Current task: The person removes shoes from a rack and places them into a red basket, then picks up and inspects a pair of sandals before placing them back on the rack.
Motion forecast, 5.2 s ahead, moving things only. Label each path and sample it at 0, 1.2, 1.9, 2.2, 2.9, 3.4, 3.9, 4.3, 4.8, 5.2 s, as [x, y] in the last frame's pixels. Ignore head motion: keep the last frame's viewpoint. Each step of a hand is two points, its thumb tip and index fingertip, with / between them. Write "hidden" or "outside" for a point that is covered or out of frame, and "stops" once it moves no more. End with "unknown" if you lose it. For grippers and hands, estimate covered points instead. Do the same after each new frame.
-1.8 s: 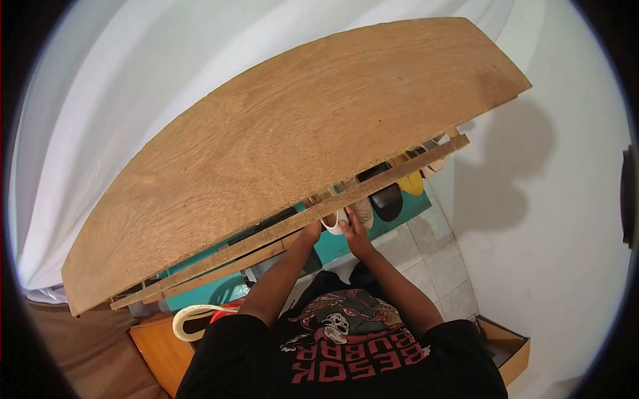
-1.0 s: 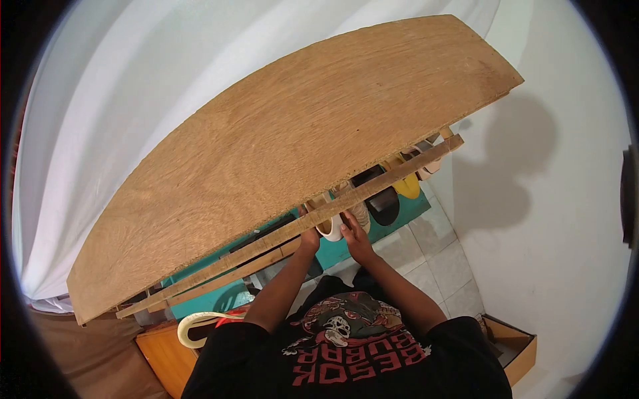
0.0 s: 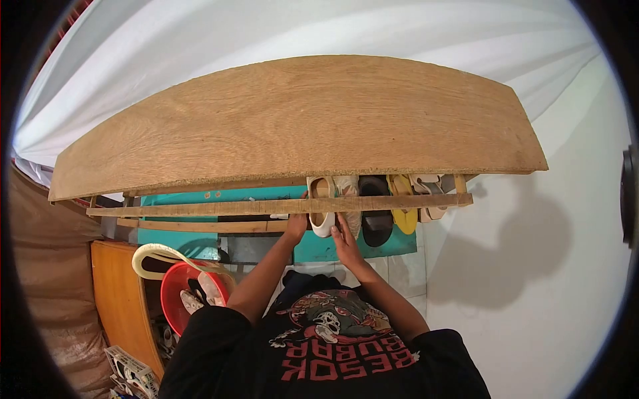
beige flower sandal: hidden [197, 311] [197, 311] [197, 311] [197, 311] [197, 311] [197, 311] [195, 309] [185, 314] [148, 302]
beige flower sandal: hidden [195, 305] [195, 305] [195, 305] [195, 305] [195, 305] [195, 305] [199, 305] [186, 306] [159, 296]
left hand: [309, 205]/[308, 192] [256, 259]/[258, 249] [229, 381]/[227, 375] [232, 382]/[234, 378] [200, 353]/[202, 348] [180, 339]/[184, 333] [191, 319]/[192, 318] [199, 317]/[201, 315] [189, 322]/[189, 320] [162, 322]/[148, 308]
right hand: [334, 228]/[337, 211] [317, 284]/[313, 279] [249, 344]/[251, 339] [245, 344]/[249, 342] [218, 319]/[222, 318] [203, 327]/[205, 328] [203, 324]/[205, 318] [207, 322]/[210, 315] [192, 321]/[195, 318] [162, 319]/[166, 309]

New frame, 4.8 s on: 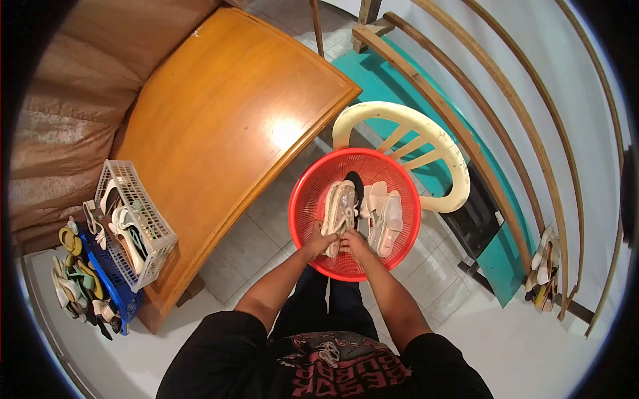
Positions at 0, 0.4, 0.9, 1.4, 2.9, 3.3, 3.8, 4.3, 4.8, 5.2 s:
beige flower sandal: [332, 216] [365, 198] [391, 186] [391, 188] [348, 211] [341, 217] [324, 180] [302, 155] [336, 173] [350, 174]
beige flower sandal: [345, 209] [384, 201] [431, 226] [439, 246] [414, 267] [418, 267] [383, 263] [356, 247] [351, 244] [352, 249]
left hand: [337, 235]/[327, 227] [370, 248]/[358, 207] [391, 222]/[390, 194] [381, 207]/[398, 203] [337, 228]/[368, 227] [360, 263]/[358, 228] [339, 242]/[341, 200] [325, 193]/[319, 164] [308, 201]/[359, 199] [343, 213]/[363, 205]
right hand: [340, 235]/[340, 230] [364, 239]/[370, 221] [405, 269]/[432, 226] [421, 304]/[422, 253] [419, 283]/[433, 260] [422, 287]/[438, 264] [421, 287]/[423, 265] [373, 282]/[393, 269] [373, 267]/[389, 260] [359, 272]/[385, 247]

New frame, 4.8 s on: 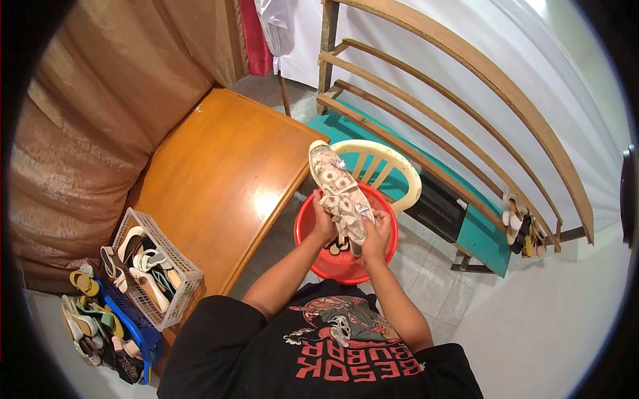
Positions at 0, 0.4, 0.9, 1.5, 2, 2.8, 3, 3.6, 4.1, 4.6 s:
beige flower sandal: [329, 175] [337, 177] [351, 179] [354, 178] [350, 180] [386, 206] [391, 207] [431, 223] [439, 220] [464, 233]
beige flower sandal: [348, 213] [350, 210] [352, 218] [347, 218] [345, 221] [374, 244] [379, 246] [420, 263] [427, 257] [440, 266]
left hand: [318, 190]/[346, 185] [339, 198]/[349, 192] [332, 186]/[356, 190] [338, 195]/[347, 182] [335, 191]/[344, 184] [373, 220]/[375, 208] [376, 218]/[380, 209] [405, 234]/[411, 230] [428, 239]/[428, 222] [452, 248]/[450, 235]
right hand: [365, 218]/[374, 212] [357, 214]/[367, 200] [358, 208]/[371, 196] [358, 218]/[356, 198] [360, 215]/[363, 203] [388, 236]/[387, 223] [394, 241]/[395, 230] [438, 252]/[452, 235] [442, 242]/[451, 227] [455, 255]/[472, 245]

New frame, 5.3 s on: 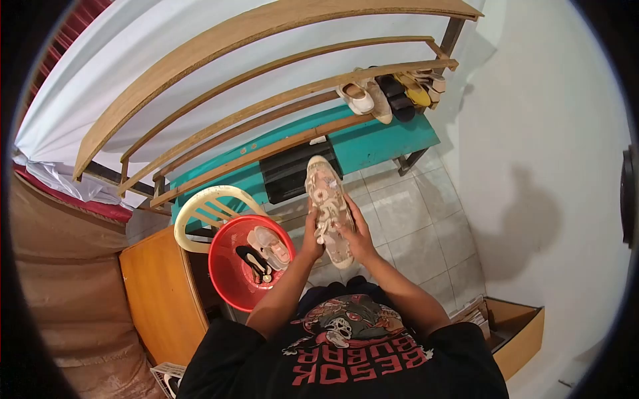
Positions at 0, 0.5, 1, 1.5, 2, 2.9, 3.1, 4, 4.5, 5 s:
beige flower sandal: [323, 192] [326, 164] [326, 112] [333, 92] [331, 94] [329, 102] stops
beige flower sandal: [334, 233] [336, 202] [332, 143] [341, 120] [342, 117] [340, 125] [341, 122] [340, 115] stops
left hand: [315, 212]/[323, 201] [318, 186]/[332, 181] [305, 133]/[324, 129] [337, 118]/[333, 113] [334, 119]/[332, 118] [333, 119]/[331, 118] [332, 111]/[330, 113] [329, 106]/[326, 108] [315, 110]/[316, 112] [305, 209]/[302, 203]
right hand: [337, 224]/[346, 196] [343, 187]/[347, 171] [341, 155]/[347, 134] [350, 130]/[350, 113] [348, 114]/[348, 102] [353, 133]/[354, 117] [355, 133]/[355, 120] [358, 132]/[356, 125] [360, 127]/[359, 124] [356, 178]/[350, 175]

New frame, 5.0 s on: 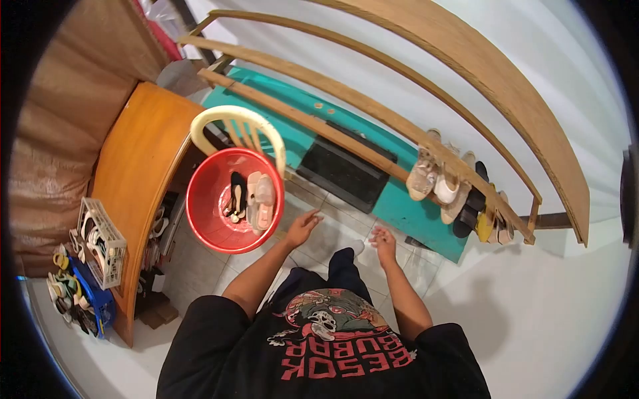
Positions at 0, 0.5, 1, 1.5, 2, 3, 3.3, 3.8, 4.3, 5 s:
pair of black slingback shoes: [237, 197] [237, 197] [237, 197] [237, 197] [237, 197] [231, 199] [215, 189] [175, 174] [177, 160] [169, 171]
left hand: [317, 219]/[319, 209] [225, 291]/[223, 284] [223, 275]/[222, 270] [202, 238]/[206, 232] [197, 216]/[203, 212] [227, 203]/[233, 209] [211, 199]/[217, 195] [159, 181]/[174, 165] [164, 199]/[170, 164] [153, 177]/[167, 162]
right hand: [378, 236]/[376, 227] [305, 253]/[305, 250] [312, 242]/[312, 241] [259, 232]/[257, 231] [230, 236]/[232, 227] [225, 214]/[237, 207] [213, 210]/[222, 196] [177, 198]/[182, 186] [166, 181]/[176, 170] [165, 190]/[176, 182]

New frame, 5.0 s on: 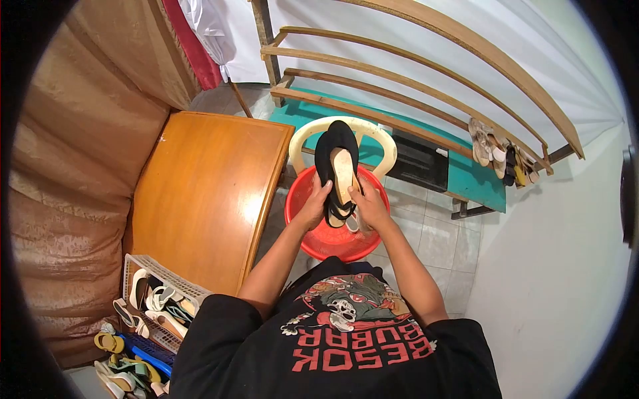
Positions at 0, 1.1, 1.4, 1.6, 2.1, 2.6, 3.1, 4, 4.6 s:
pair of black slingback shoes: [338, 172] [349, 192] [369, 200] [383, 204] [444, 220] [464, 218] [456, 217] [478, 174] [470, 147]
left hand: [328, 179]/[325, 165] [341, 185]/[352, 187] [360, 200]/[370, 205] [375, 207]/[378, 198] [443, 224]/[436, 209] [462, 243]/[450, 215] [457, 240]/[445, 213] [479, 195]/[466, 172] [475, 162]/[463, 146]
right hand: [349, 189]/[350, 182] [362, 171]/[367, 150] [384, 179]/[392, 160] [404, 197]/[414, 185] [439, 246]/[455, 229] [466, 249]/[478, 228] [455, 244]/[465, 226] [482, 197]/[487, 184] [476, 164]/[481, 155]

